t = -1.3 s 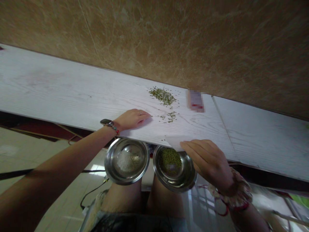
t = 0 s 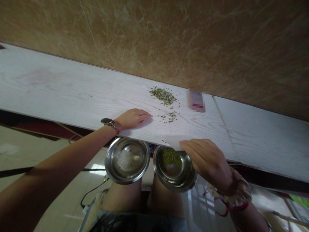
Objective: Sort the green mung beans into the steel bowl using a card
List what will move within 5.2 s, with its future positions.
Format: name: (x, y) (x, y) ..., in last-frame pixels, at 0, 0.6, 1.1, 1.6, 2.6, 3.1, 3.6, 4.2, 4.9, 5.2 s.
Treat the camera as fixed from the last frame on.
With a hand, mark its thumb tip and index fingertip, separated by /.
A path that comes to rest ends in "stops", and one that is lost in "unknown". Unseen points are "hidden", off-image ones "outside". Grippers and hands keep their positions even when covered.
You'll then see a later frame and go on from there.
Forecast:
translucent plastic card: (175, 142) (182, 145) (176, 138) (176, 130) (175, 134) (187, 124) (181, 127) (186, 126) (181, 119) (178, 126)
left hand: (145, 119)/(150, 118) (145, 121)/(150, 119) (145, 120)/(150, 115) (145, 119)/(149, 113) (145, 119)/(148, 114) (142, 116)/(145, 110) (140, 115)/(143, 109) (138, 113)/(141, 110) (124, 115)/(129, 110) (122, 114)/(125, 107)
right hand: (187, 152)/(178, 146) (201, 154)/(189, 149) (192, 145)/(182, 140) (194, 134)/(181, 130) (191, 139)/(179, 136) (200, 129)/(191, 124) (191, 131)/(182, 124) (194, 128)/(189, 123) (188, 122)/(186, 119) (181, 119)/(178, 116)

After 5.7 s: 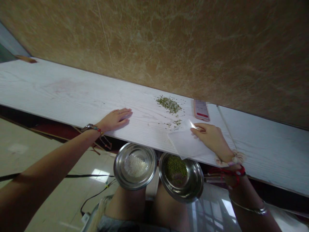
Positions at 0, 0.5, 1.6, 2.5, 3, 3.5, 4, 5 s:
translucent plastic card: (186, 141) (181, 141) (156, 145) (185, 136) (180, 135) (190, 127) (190, 128) (193, 125)
left hand: (128, 120)/(132, 114) (128, 120)/(131, 114) (128, 120)/(132, 114) (128, 120)/(131, 114) (128, 120)/(131, 114) (128, 120)/(131, 114) (128, 120)/(131, 115) (133, 116)/(137, 112)
right hand: (192, 129)/(190, 127) (186, 128)/(184, 126) (158, 130)/(155, 130) (193, 139)/(189, 137) (188, 138)/(183, 135) (197, 131)/(193, 126) (196, 130)/(192, 127) (201, 128)/(197, 124)

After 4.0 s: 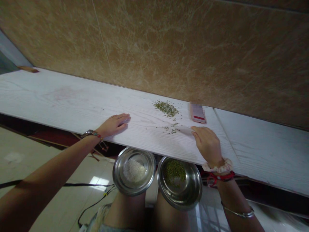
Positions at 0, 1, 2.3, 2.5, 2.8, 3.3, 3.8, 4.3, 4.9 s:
translucent plastic card: (186, 131) (189, 128) (183, 128) (182, 124) (181, 128) (178, 132) (182, 138) stops
left hand: (127, 125)/(130, 120) (132, 121)/(135, 117) (133, 122)/(135, 118) (136, 126)/(141, 121) (137, 128)/(145, 124) (137, 128)/(142, 125) (143, 130)/(146, 126) stops
right hand: (192, 133)/(188, 129) (196, 130)/(193, 127) (190, 128)/(185, 126) (188, 124)/(184, 123) (188, 128)/(184, 126) (187, 133)/(181, 132) (190, 138)/(184, 136) (192, 139)/(185, 137) (192, 141)/(187, 139)

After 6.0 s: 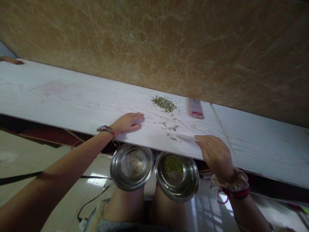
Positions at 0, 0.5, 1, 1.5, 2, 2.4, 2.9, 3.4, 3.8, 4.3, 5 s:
translucent plastic card: (187, 139) (189, 142) (185, 139) (184, 138) (184, 137) (182, 138) (182, 137) (180, 136) (178, 134) (176, 136) (177, 142)
right hand: (198, 141)/(193, 138) (200, 145)/(195, 142) (195, 143)/(190, 140) (195, 142)/(188, 139) (194, 141)/(187, 137) (191, 141)/(185, 139) (192, 140)/(186, 137) (190, 138)/(185, 136) (187, 137)/(183, 134) (186, 138)/(180, 135) (189, 143)/(182, 142)

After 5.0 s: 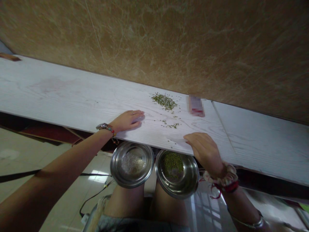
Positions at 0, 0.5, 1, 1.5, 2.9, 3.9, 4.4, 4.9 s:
translucent plastic card: (178, 140) (186, 143) (179, 147) (178, 144) (183, 135) (185, 146) stops
right hand: (190, 140)/(182, 140) (199, 147)/(191, 143) (192, 157)/(184, 152) (190, 148)/(182, 144) (195, 139)/(188, 136) (200, 153)/(190, 148) stops

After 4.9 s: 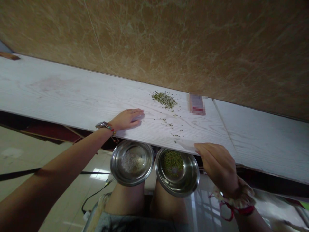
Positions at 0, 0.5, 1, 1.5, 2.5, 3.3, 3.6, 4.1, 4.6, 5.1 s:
translucent plastic card: (187, 145) (187, 147) (184, 152) (176, 144) (190, 139) (192, 142) (191, 142) (189, 145) (195, 145) (192, 144)
left hand: (140, 121)/(144, 116) (140, 121)/(144, 115) (140, 121)/(143, 115) (140, 121)/(143, 116) (141, 124)/(147, 122) (144, 129)/(150, 123) stops
right hand: (200, 152)/(191, 147) (202, 153)/(191, 148) (200, 161)/(191, 157) (191, 150)/(183, 146) (203, 143)/(197, 139) (206, 147)/(198, 143) (206, 149)/(195, 144) (207, 151)/(195, 146) (211, 153)/(200, 147) (207, 149)/(197, 145)

